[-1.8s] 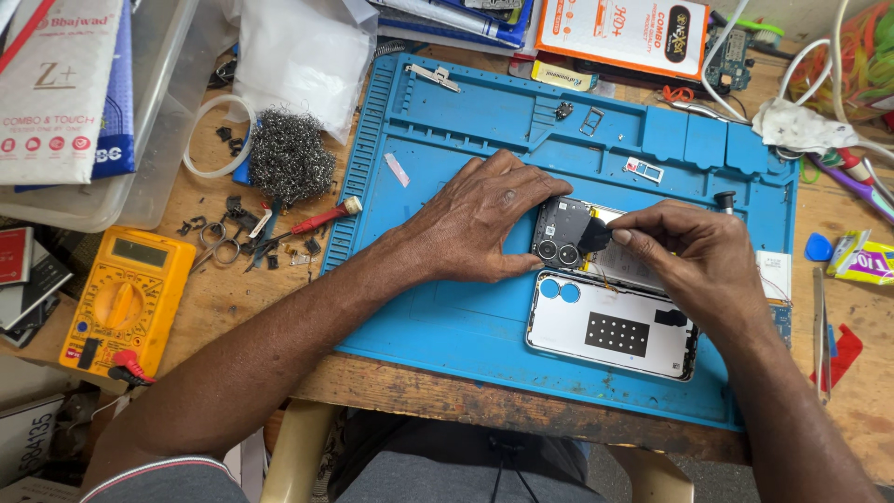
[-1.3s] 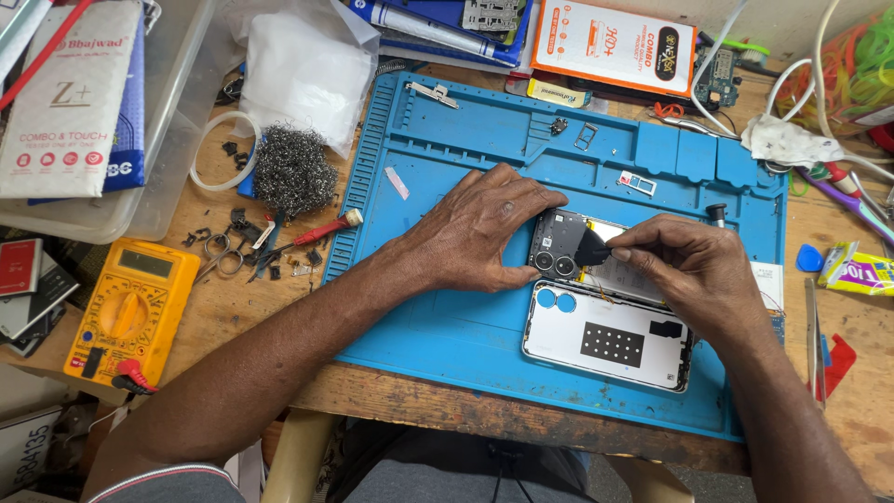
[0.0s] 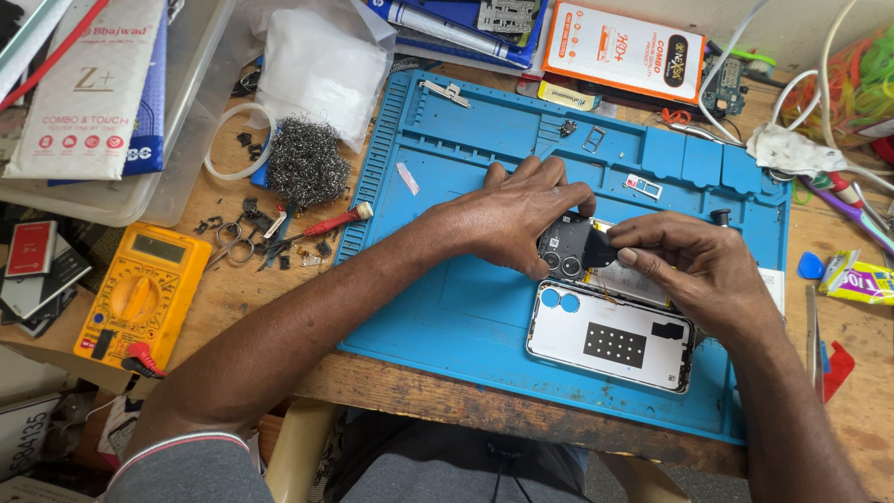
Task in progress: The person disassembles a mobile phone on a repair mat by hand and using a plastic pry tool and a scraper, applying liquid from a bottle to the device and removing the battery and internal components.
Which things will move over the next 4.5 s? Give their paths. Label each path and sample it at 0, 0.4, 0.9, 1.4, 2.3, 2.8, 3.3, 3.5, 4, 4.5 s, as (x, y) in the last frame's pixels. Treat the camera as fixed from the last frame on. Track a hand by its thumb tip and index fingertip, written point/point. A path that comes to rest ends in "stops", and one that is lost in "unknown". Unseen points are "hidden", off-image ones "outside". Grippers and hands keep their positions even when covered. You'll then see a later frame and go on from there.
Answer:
left hand: (532, 288)/(582, 221) (531, 281)/(587, 216) (530, 285)/(568, 211) (534, 285)/(574, 197) (534, 282)/(573, 199) (531, 282)/(571, 197) (529, 283)/(571, 200) (528, 284)/(572, 199) (528, 285)/(572, 201) (547, 284)/(567, 211)
right hand: (625, 259)/(616, 247) (598, 228)/(608, 224) (586, 228)/(598, 229) (576, 228)/(596, 235) (570, 224)/(592, 227) (577, 227)/(580, 227) (580, 227)/(576, 217) (580, 222)/(573, 212) (584, 220)/(576, 212) (592, 200)/(587, 203)

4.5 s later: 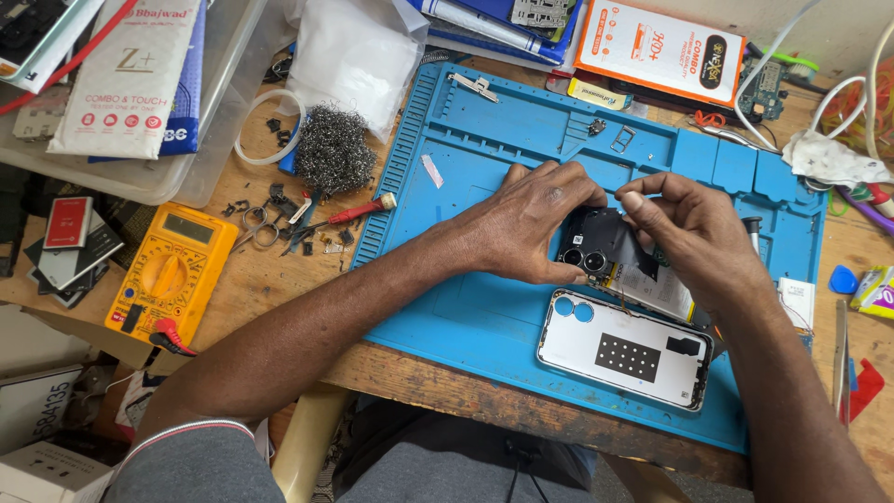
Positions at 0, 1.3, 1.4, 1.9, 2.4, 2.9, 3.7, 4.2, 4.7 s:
black motherboard cover with camera lenses: (594, 240) (586, 205) (593, 203) (691, 184) (748, 161) (712, 170) (704, 189) (702, 190) (690, 199)
left hand: (571, 284)/(597, 212) (540, 244)/(583, 174) (551, 242)/(592, 170) (646, 226)/(706, 135) (652, 154)/(669, 113) (647, 164)/(665, 140) (665, 203)/(665, 195) (653, 208)/(664, 191) (641, 213)/(650, 198)
right hand: (624, 201)/(618, 204) (647, 247)/(636, 200) (690, 213)/(681, 176) (699, 199)/(691, 183) (761, 182)/(770, 160) (731, 200)/(730, 178) (692, 231)/(691, 208) (688, 230)/(688, 210) (693, 233)/(695, 192)

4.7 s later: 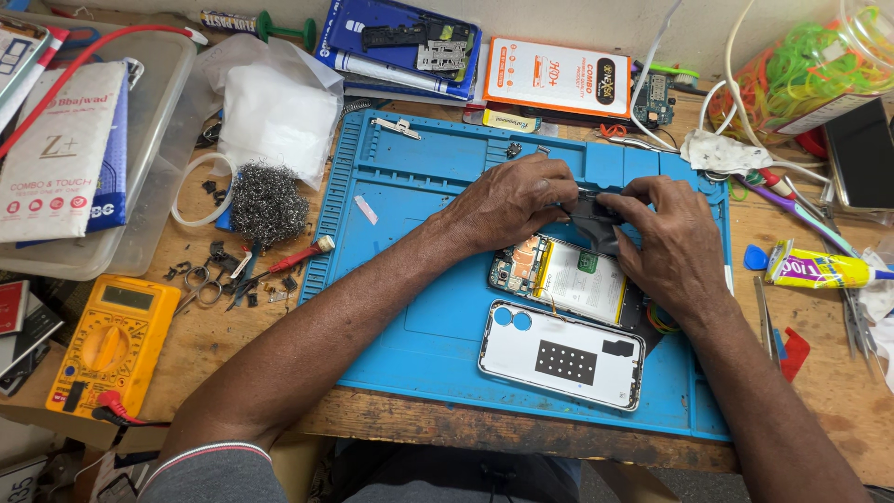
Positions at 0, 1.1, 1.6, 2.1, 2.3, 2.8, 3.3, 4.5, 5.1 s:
black motherboard cover with camera lenses: (591, 207) (600, 187) (556, 124) (433, 215) (421, 235) (417, 223) (417, 223) (427, 231) (425, 230)
left hand: (562, 225)/(566, 210) (578, 176)/(570, 175) (530, 107)/(526, 105) (418, 196)/(417, 179) (406, 216)/(403, 206) (463, 279)/(464, 272) (472, 277)/(470, 273) (421, 260)/(420, 183) (424, 250)/(424, 177)
right hand: (614, 236)/(604, 198) (627, 205)/(627, 178) (574, 236)/(570, 226) (596, 197)/(601, 192) (596, 227)/(592, 214) (571, 319)/(569, 233) (572, 322)/(565, 228) (597, 246)/(587, 224) (637, 205)/(633, 178)

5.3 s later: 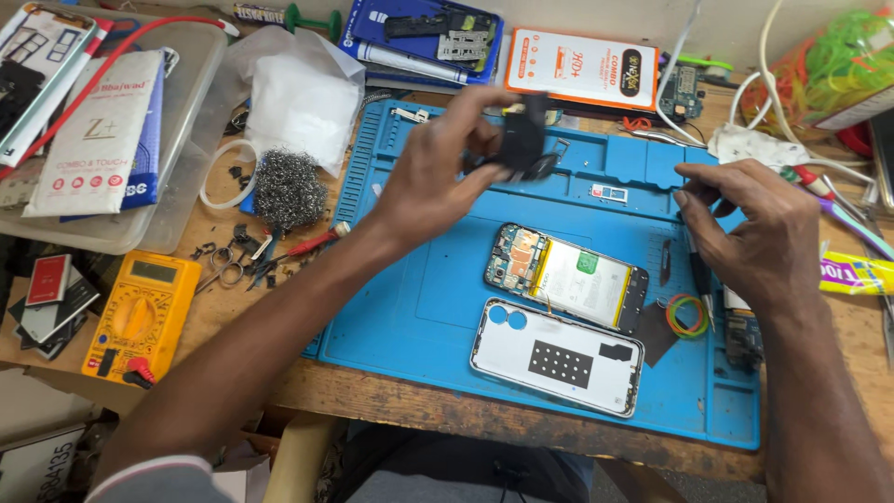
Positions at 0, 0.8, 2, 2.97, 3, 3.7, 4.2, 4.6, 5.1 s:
black motherboard cover with camera lenses: (521, 148) (559, 149) stops
left hand: (502, 174)/(509, 113) (501, 290)/(544, 211) (485, 307)/(522, 215) (493, 301)/(529, 210) (494, 301)/(529, 210) (495, 301)/(528, 211) (496, 301)/(525, 212) (493, 300)/(525, 213) (507, 328)/(520, 304)
right hand: (679, 194)/(680, 168) (703, 233)/(728, 227) (548, 303)/(522, 290) (613, 420)/(610, 342) (614, 420)/(610, 343) (553, 295)/(531, 270) (547, 297)/(510, 275) (577, 298)/(562, 280) (581, 367)/(554, 333)

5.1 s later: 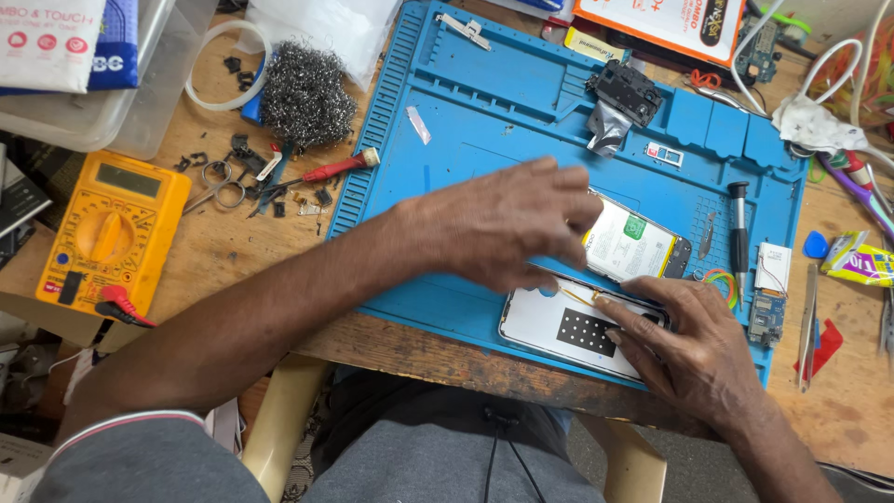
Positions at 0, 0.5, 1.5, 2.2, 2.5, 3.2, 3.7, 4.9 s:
white phone back cover: (581, 326) (585, 330) (586, 334) (582, 325) (579, 324) (576, 324) (578, 323) (747, 145)
left hand: (553, 296)/(572, 272) (532, 357)/(575, 304) (522, 377)/(567, 293) (493, 373)/(521, 273) (522, 371)/(568, 301) (543, 373)/(573, 298) (537, 371)/(574, 289) (551, 267)/(587, 165)
right hand: (616, 341)/(599, 305) (615, 341)/(611, 302) (621, 321)/(621, 298) (574, 381)/(599, 309) (565, 381)/(596, 311) (562, 380)/(594, 309) (565, 379)/(596, 309) (746, 209)/(807, 102)

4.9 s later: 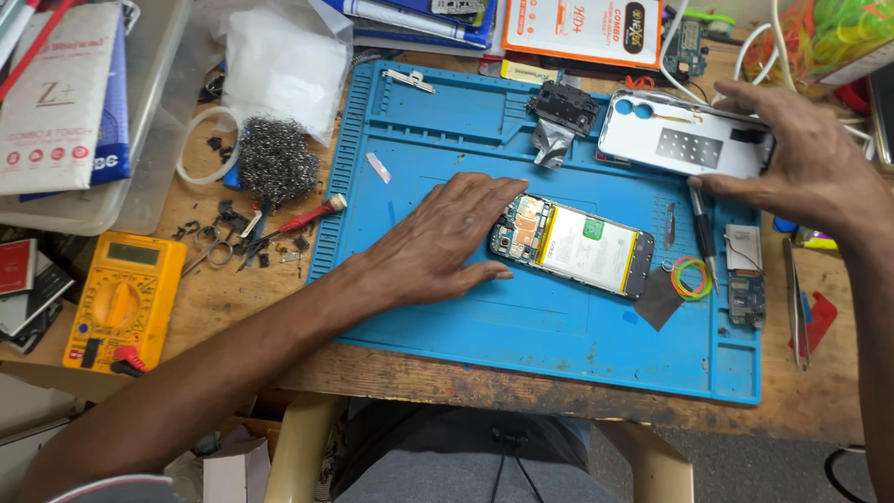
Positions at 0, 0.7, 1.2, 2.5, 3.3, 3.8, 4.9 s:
opened phone body with battery: (573, 245) (563, 238) (531, 237) (532, 238) (511, 261) (525, 273) (534, 276)
left hand: (510, 277)/(522, 181) (493, 186)/(495, 131) (464, 165)/(514, 158) (466, 162)/(524, 165) (459, 299)/(478, 186) (483, 316)/(477, 212) (479, 303)/(495, 218)
right hand: (700, 197)/(732, 91) (560, 299)/(595, 215) (558, 213)/(552, 171) (553, 209)/(536, 191) (566, 275)/(562, 261) (578, 275)/(573, 266) (587, 277)/(590, 265)

